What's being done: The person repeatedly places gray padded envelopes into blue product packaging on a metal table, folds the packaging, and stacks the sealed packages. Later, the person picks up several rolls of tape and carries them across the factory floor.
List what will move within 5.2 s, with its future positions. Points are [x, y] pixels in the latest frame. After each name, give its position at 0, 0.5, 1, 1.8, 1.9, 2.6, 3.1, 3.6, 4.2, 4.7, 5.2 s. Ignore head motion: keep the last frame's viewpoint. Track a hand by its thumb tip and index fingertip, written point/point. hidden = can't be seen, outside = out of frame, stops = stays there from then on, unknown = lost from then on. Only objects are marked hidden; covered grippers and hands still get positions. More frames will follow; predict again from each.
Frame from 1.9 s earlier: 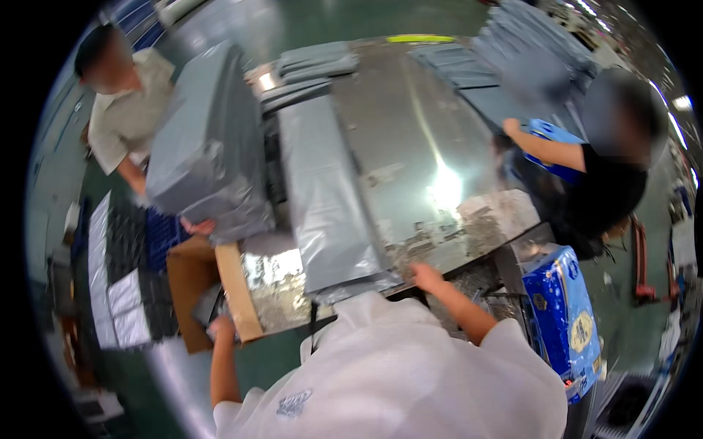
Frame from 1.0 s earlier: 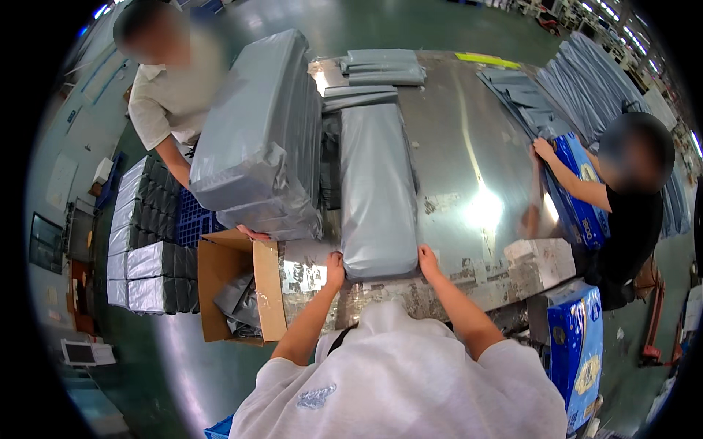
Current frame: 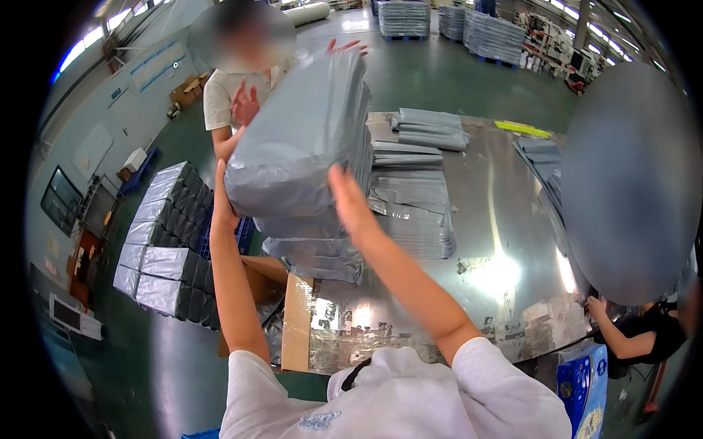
gray plastic mailer bag: [299, 132] [365, 153] [365, 153] [365, 153] [365, 153] [365, 153] hidden hidden hidden hidden hidden
blue tissue pack: [584, 393] [584, 393] [589, 389] [512, 278] [511, 278] [411, 276] [399, 285] [399, 285] [399, 285] [396, 344] [401, 350]
gray plastic mailer bag: [413, 214] [413, 214] [413, 214] [413, 214] [413, 214] [413, 214] [422, 189] [419, 193] [412, 231] [406, 260] [409, 264]
left hand: [220, 166]/[242, 164] [305, 318]/[305, 315] [374, 326]/[377, 322] [470, 321]/[465, 315] [470, 312]/[470, 312] [362, 321]/[364, 319] [373, 221]/[378, 211] [382, 209]/[381, 203] [355, 296]/[352, 297] [358, 340]/[356, 334] [372, 368]/[367, 370]
right hand: [337, 178]/[332, 173] [509, 339]/[517, 326] [549, 343]/[551, 341] [538, 307]/[523, 307] [532, 304]/[515, 306] [428, 325]/[427, 318] [446, 229]/[446, 227] [443, 232]/[446, 227] [430, 312]/[432, 312] [435, 353]/[435, 344] [438, 359]/[441, 354]

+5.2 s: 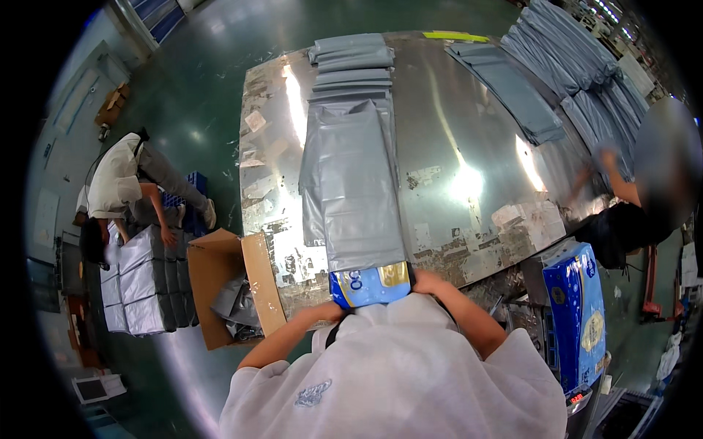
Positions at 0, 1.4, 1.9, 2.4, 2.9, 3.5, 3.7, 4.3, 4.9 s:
gray plastic mailer bag: [356, 192] [355, 174] [357, 175] [362, 180] [359, 175] [358, 156] [359, 154] [272, 152] [264, 151]
left hand: [350, 311]/[346, 314] [373, 247]/[375, 238] [405, 263]/[406, 257] [281, 292]/[279, 292] [304, 253]/[315, 237] [327, 213]/[327, 212] [327, 201]/[331, 203] [237, 208]/[244, 207] [309, 241]/[302, 230]
right hand: [414, 284]/[416, 279] [399, 265]/[401, 266] [409, 268]/[410, 267] [414, 264]/[411, 266] [412, 244]/[391, 236] [402, 206]/[400, 207] [396, 192]/[397, 192] [296, 175]/[305, 172] [400, 170]/[409, 171]

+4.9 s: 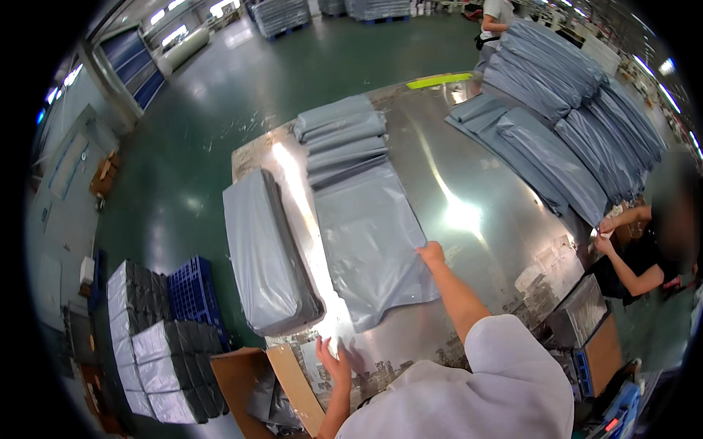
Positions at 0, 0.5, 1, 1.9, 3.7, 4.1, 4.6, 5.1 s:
blue tissue pack: hidden [629, 403] [623, 385] [530, 323] [440, 362] [440, 362] [440, 362] [449, 411]
gray plastic mailer bag: [371, 244] [401, 252] [392, 245] [379, 231] [380, 239] [388, 252] [384, 234] [421, 326]
left hand: [339, 352]/[328, 342] [382, 347]/[380, 334] [388, 311]/[383, 291] [390, 310]/[385, 292] [375, 298]/[373, 289] [374, 309]/[369, 305] [370, 300]/[368, 298] [404, 420]/[402, 417]
right hand: [415, 252]/[424, 249] [469, 315]/[474, 303] [589, 345]/[594, 337] [433, 282]/[426, 268] [443, 267]/[442, 265] [451, 288]/[451, 281] [443, 275]/[446, 269] [482, 395]/[484, 391]

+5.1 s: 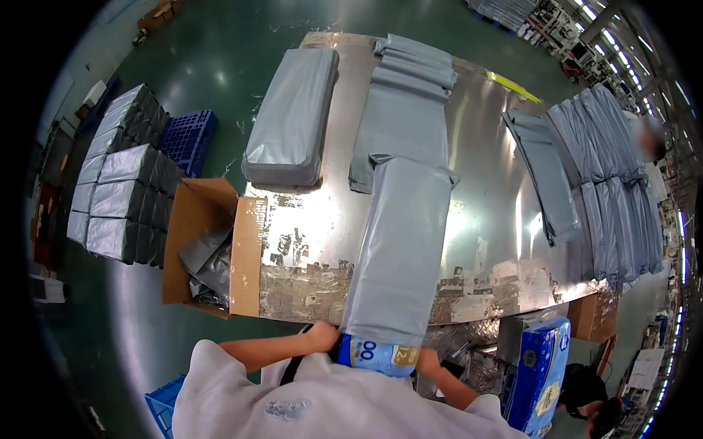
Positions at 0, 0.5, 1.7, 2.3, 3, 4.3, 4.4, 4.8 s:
gray plastic mailer bag: [398, 250] [401, 200] [401, 202] [409, 181] [375, 142] [294, 96] stops
blue tissue pack: [539, 373] [539, 373] [539, 373] [539, 373] [539, 373] [535, 370] [520, 334] [457, 237]
left hand: [331, 342]/[330, 339] [322, 291]/[308, 296] [224, 270]/[222, 271] [338, 241]/[337, 242] [325, 181]/[327, 170] [327, 241]/[330, 225] [348, 245]/[355, 231] [401, 257]/[402, 251]
right hand: [412, 359]/[416, 356] [415, 314]/[420, 321] [441, 309]/[443, 292] [436, 270]/[434, 268] [403, 203]/[403, 192] [498, 302]/[506, 303] [470, 279]/[478, 275] [523, 205]/[520, 205]

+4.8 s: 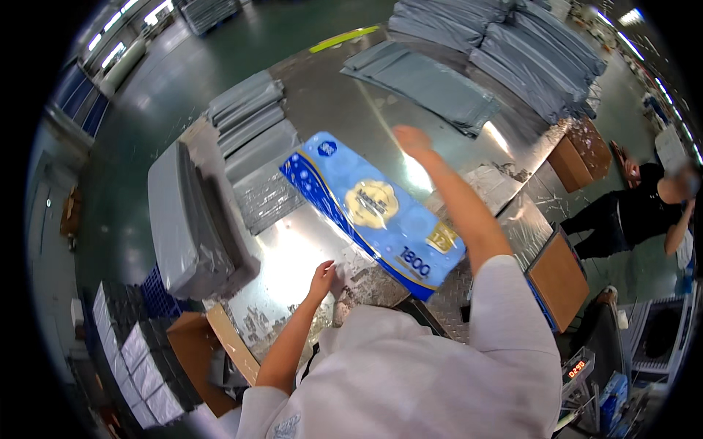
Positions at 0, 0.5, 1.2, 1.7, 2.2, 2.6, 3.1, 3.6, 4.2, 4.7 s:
blue tissue pack: [373, 212] [356, 207] [307, 237] [300, 229] [300, 229] [300, 229] [344, 319] hidden hidden hidden
gray plastic mailer bag: [264, 181] [264, 181] [264, 181] [222, 122] [222, 125] [246, 141] [287, 223] [283, 212] [294, 212] [296, 209]
left hand: [337, 265]/[338, 259] [336, 237]/[343, 231] [280, 276]/[290, 276] [250, 183]/[249, 177] [249, 187]/[244, 185] [259, 205]/[259, 207] [317, 336]/[314, 336] [303, 326]/[302, 341] [360, 285]/[357, 281] [343, 291]/[339, 281]
right hand: [402, 139]/[404, 140] [403, 214]/[395, 226] [356, 245]/[358, 247] [304, 153]/[306, 152] [307, 157]/[306, 151] [320, 172]/[324, 173] [390, 305]/[392, 300] [382, 283]/[392, 286] [377, 278]/[378, 283] [367, 279]/[369, 282]

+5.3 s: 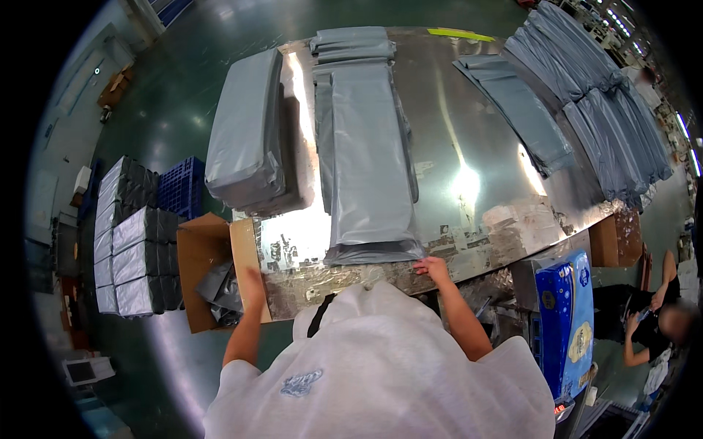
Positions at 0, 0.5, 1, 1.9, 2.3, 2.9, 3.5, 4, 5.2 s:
gray plastic mailer bag: [371, 165] [361, 163] [359, 143] [262, 101] [212, 111] stops
blue tissue pack: [567, 324] [567, 324] [567, 324] [567, 324] [567, 324] [571, 304] [427, 195] [360, 189] [380, 264]
gray plastic mailer bag: hidden hidden hidden [356, 136] [356, 136] [356, 136] [351, 122] [367, 107] [347, 133]
left hand: [257, 273]/[255, 271] [316, 251]/[331, 234] [318, 219]/[318, 220] [215, 173]/[222, 169] [179, 203]/[182, 199] [327, 220]/[331, 207] [340, 211]/[341, 199] [298, 167]/[289, 151] [324, 186]/[328, 175]
right hand: [423, 259]/[418, 261] [413, 240]/[393, 234] [415, 206]/[416, 210] [304, 142]/[307, 140] [289, 202]/[294, 179] [533, 249]/[534, 249] [360, 149]/[361, 145] [407, 234]/[416, 210] [398, 167]/[398, 167]

